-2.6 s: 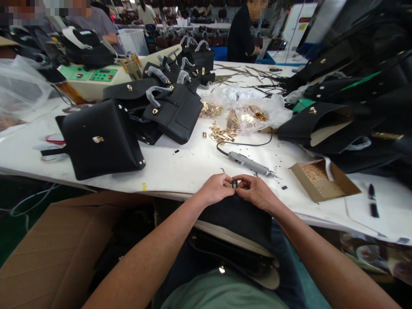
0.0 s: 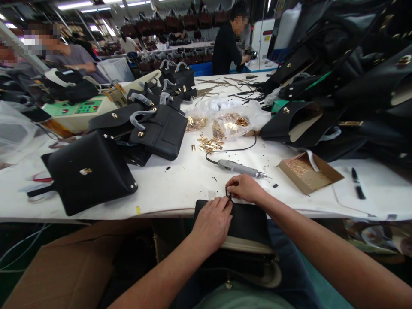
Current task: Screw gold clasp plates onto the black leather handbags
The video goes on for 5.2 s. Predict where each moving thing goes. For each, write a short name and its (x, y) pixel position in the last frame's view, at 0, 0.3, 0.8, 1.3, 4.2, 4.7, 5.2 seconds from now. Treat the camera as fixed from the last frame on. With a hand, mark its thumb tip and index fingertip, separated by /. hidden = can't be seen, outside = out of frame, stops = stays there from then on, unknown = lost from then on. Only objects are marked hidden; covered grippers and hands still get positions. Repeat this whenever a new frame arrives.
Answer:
black leather handbag: (237, 236) (237, 236) (237, 235) (235, 223) hidden hidden (232, 209)
handful of gold clasp plates: hidden hidden hidden hidden hidden (238, 120) (257, 120)
right hand: (230, 190)/(226, 191) (230, 189)/(228, 190) (232, 195)/(228, 190) (247, 190)/(243, 187) (234, 124)/(240, 122) (237, 124)/(239, 120) (259, 121)/(259, 123)

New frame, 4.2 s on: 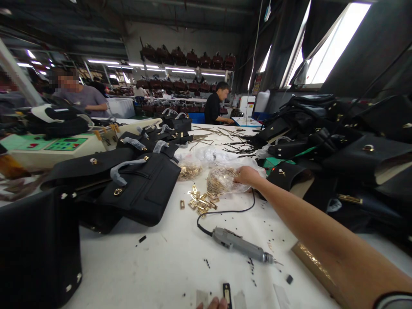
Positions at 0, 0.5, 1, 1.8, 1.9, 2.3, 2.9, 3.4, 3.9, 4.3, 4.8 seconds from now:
gold clasp plate: hidden hidden (228, 293) (232, 301) (231, 301) (232, 307) outside hidden hidden hidden hidden
handful of gold clasp plates: hidden (237, 175) (259, 180) (277, 227) (280, 233) stops
gold clasp backing plate: hidden hidden hidden hidden hidden (248, 302) (230, 298) (231, 300) (232, 296) stops
right hand: (234, 180)/(239, 177) (237, 180)/(239, 176) (262, 183)/(262, 185) (280, 236)/(273, 227) (271, 262)/(263, 251) (244, 297)/(236, 282) (235, 293)/(232, 290) (235, 298)/(231, 291) (234, 293)/(230, 291) (235, 289)/(228, 290) (236, 288)/(230, 290)

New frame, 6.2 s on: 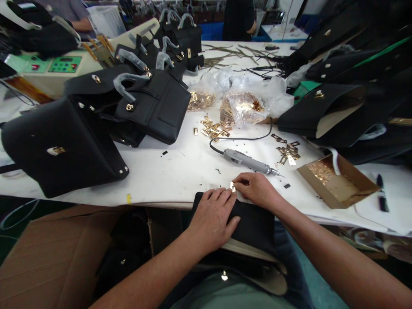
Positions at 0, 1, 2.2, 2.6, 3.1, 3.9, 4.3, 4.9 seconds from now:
black leather handbag: (241, 238) (241, 228) (241, 241) (241, 241) (240, 241) (239, 238) stops
grey electric screwdriver: (247, 161) (310, 125) (275, 164) (270, 165) (271, 164) (257, 149) (248, 151) (241, 153)
right hand: (237, 184)/(232, 187) (305, 124)/(299, 131) (268, 156)/(266, 167) (261, 156)/(261, 166) (263, 158)/(262, 168) (237, 150)/(238, 164) (225, 159)/(232, 172) (220, 163)/(229, 174)

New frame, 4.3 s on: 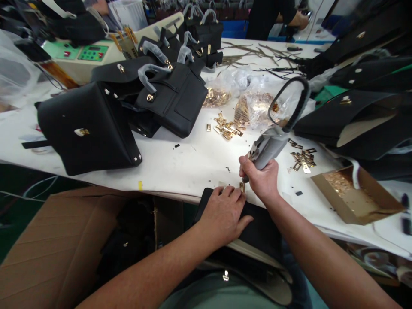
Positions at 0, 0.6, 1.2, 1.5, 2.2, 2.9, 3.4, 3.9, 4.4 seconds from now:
black leather handbag: (245, 237) (245, 236) (246, 229) (246, 228) (246, 233) (243, 239) stops
grey electric screwdriver: (264, 152) (257, 153) (370, 141) (351, 141) (337, 144) (282, 163) (285, 163) (284, 165) (287, 166)
left hand: (254, 219)/(246, 198) (254, 219)/(247, 199) (249, 216)/(248, 196) (248, 215)/(248, 196) (250, 213)/(248, 196) (248, 208)/(247, 199) (251, 213)/(248, 199) (250, 210)/(246, 199) (249, 208)/(247, 200)
right hand: (240, 157)/(245, 172) (234, 161)/(242, 173) (341, 130)/(339, 139) (325, 132)/(325, 141) (312, 136)/(310, 149) (259, 160)/(263, 171) (262, 159)/(264, 171) (261, 161)/(264, 174) (262, 161)/(265, 175)

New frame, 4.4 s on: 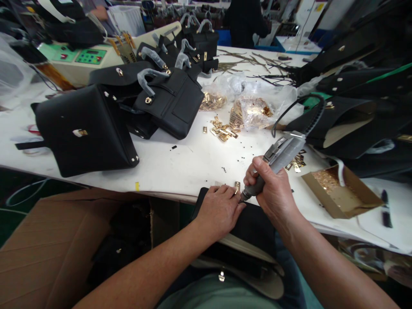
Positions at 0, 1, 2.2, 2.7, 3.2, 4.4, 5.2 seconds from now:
black leather handbag: (239, 236) (240, 235) (240, 232) (267, 243) (307, 260) hidden hidden
black leather handbag: (171, 103) (171, 103) (171, 103) (171, 103) (171, 103) (171, 103) (164, 97)
grey electric screwdriver: (275, 162) (269, 158) (282, 141) (246, 165) (251, 169) stops
gold clasp backing plate: (237, 186) (237, 187) (238, 185) (260, 194) (295, 207) hidden hidden
left hand: (244, 206)/(242, 198) (246, 218)/(243, 199) (240, 216)/(242, 199) unknown
right hand: (254, 159)/(258, 172) (248, 156)/(250, 163) (262, 140)/(254, 153) (250, 177)/(250, 164) outside/(304, 269) (262, 193)/(256, 198) unknown

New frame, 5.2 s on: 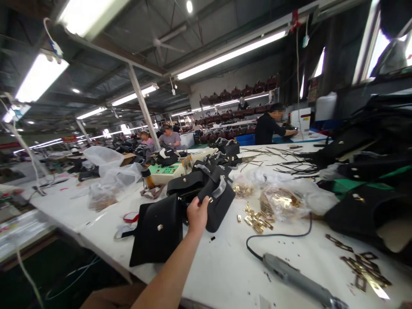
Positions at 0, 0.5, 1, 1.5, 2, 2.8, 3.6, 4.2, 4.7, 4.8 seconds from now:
black leather handbag: (214, 199) outside hidden outside outside outside outside outside outside outside
gold clasp plate: hidden hidden hidden hidden hidden hidden hidden (263, 217) (290, 303) (288, 305)
left hand: (206, 197)/(206, 200) outside outside outside outside outside outside (271, 303)/outside (284, 307)/(288, 303) (285, 307)/(289, 305)

